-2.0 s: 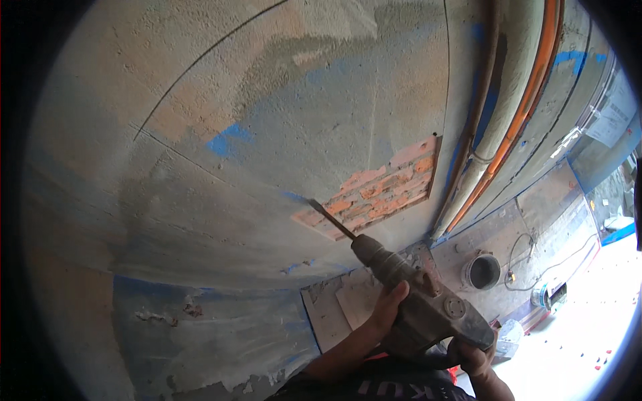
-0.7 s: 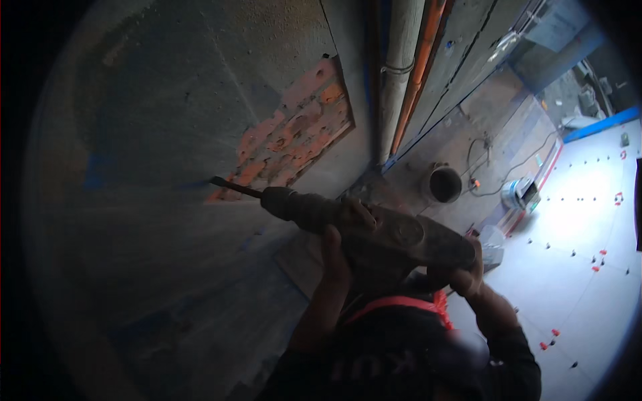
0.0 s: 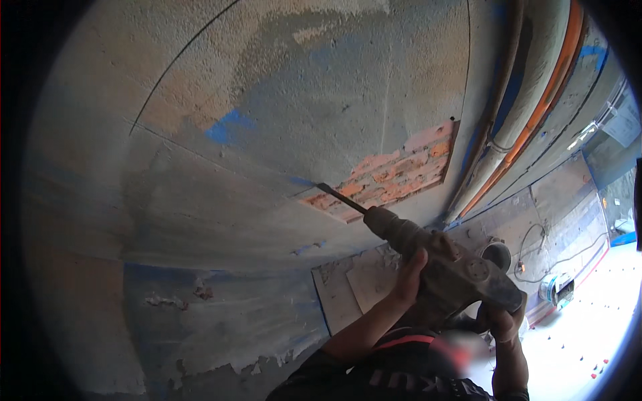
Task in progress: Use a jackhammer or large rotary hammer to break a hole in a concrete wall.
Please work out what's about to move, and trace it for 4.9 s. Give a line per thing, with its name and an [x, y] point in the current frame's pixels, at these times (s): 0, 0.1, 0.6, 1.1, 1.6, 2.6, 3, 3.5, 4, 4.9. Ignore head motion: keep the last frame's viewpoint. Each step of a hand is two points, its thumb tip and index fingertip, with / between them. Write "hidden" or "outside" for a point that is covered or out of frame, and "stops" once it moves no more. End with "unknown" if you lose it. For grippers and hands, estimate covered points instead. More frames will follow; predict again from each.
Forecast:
rotary hammer with chisel bit: [441, 265] [442, 265] [444, 288] [453, 285] [457, 283] [460, 285] [452, 280] [457, 279] [450, 275] [478, 281]
left hand: [421, 250]/[436, 239] [421, 253]/[436, 241] [433, 281]/[436, 266] [440, 271]/[449, 255] [440, 272]/[455, 260] [447, 273]/[455, 257] [440, 265]/[451, 252] [442, 269]/[451, 253] [430, 260]/[451, 245] [469, 270]/[483, 254]
right hand: [496, 305]/[490, 305] [493, 305]/[488, 303] [481, 321]/[477, 319] [487, 343]/[481, 332] [495, 346]/[496, 331] [505, 339]/[501, 330] [497, 344]/[492, 323] [501, 345]/[498, 325] [501, 336]/[498, 329] [506, 352]/[510, 333]

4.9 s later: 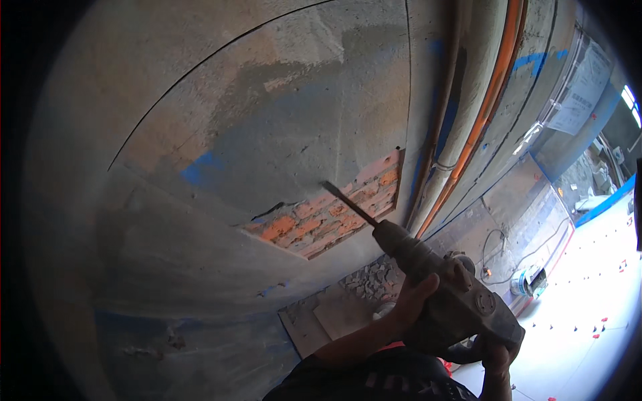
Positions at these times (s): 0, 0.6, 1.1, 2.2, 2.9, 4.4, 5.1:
rotary hammer with chisel bit: [444, 284] [446, 287] [434, 295] [462, 283] [450, 291] [472, 293] [456, 280]
left hand: [433, 275]/[443, 261] [425, 275]/[445, 268] [392, 277]/[428, 275] [426, 266]/[457, 260] [415, 270]/[453, 262] [440, 264]/[475, 262] [407, 262]/[472, 261]
right hand: [490, 337]/[488, 321] [492, 345]/[493, 330] [467, 368]/[478, 344] [485, 370]/[493, 360] [465, 369]/[476, 358] [485, 364]/[492, 356] [464, 358]/[483, 345]

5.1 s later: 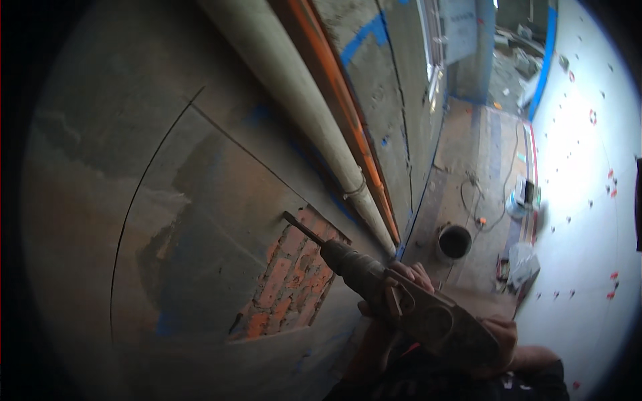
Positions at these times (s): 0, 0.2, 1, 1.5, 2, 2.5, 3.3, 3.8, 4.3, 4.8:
rotary hammer with chisel bit: [403, 301] [399, 304] [426, 302] [406, 305] [414, 311] [398, 319] [425, 306] [412, 305] [409, 311] [406, 310]
left hand: [348, 312]/[409, 276] [346, 316]/[410, 283] [384, 305]/[413, 277] [358, 312]/[406, 282] [343, 338]/[404, 296] [332, 342]/[393, 311] [378, 312]/[418, 282] [365, 322]/[410, 287] [375, 312]/[405, 293] [368, 319]/[399, 291]
right hand: [459, 356]/[472, 335] [454, 362]/[470, 340] [480, 345]/[481, 334] [468, 349]/[470, 330] [471, 356]/[486, 336] [455, 374]/[474, 345] [478, 355]/[477, 340] [476, 343]/[475, 307] [482, 348]/[477, 326] [471, 346]/[471, 332]

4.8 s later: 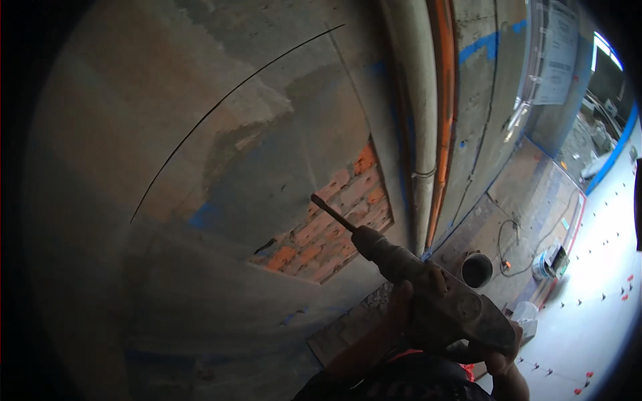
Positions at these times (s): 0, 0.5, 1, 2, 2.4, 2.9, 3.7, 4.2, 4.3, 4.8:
rotary hammer with chisel bit: [433, 291] [420, 296] [427, 296] [423, 288] [431, 275] [423, 299] [365, 322] [358, 326] [337, 333] [342, 347]
left hand: [395, 287]/[431, 273] [383, 290]/[421, 280] [368, 280]/[413, 279] [380, 287]/[420, 267] [404, 269]/[419, 254] [374, 330]/[433, 268] [314, 346]/[340, 300] [305, 345]/[331, 306] [293, 339]/[315, 302] [299, 355]/[320, 324]
right hand: [473, 348]/[478, 336] [480, 348]/[481, 327] [479, 348]/[483, 329] [474, 345]/[478, 328] [492, 314]/[498, 304] [502, 338]/[511, 311] [477, 361]/[476, 357] [469, 377]/[474, 377] [439, 386]/[452, 384] outside

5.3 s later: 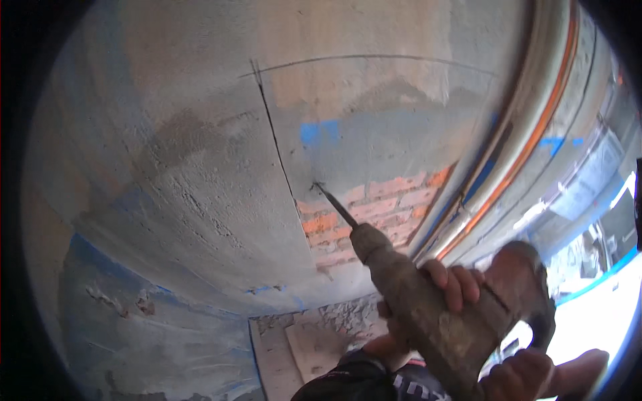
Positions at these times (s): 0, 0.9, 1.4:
rotary hammer with chisel bit: [436, 311] [423, 291] [479, 305]
left hand: [375, 295]/[442, 269] [373, 294]/[439, 261] [425, 303]/[496, 274]
right hand: [499, 388]/[496, 383] [497, 352]/[505, 342] [530, 365]/[532, 358]

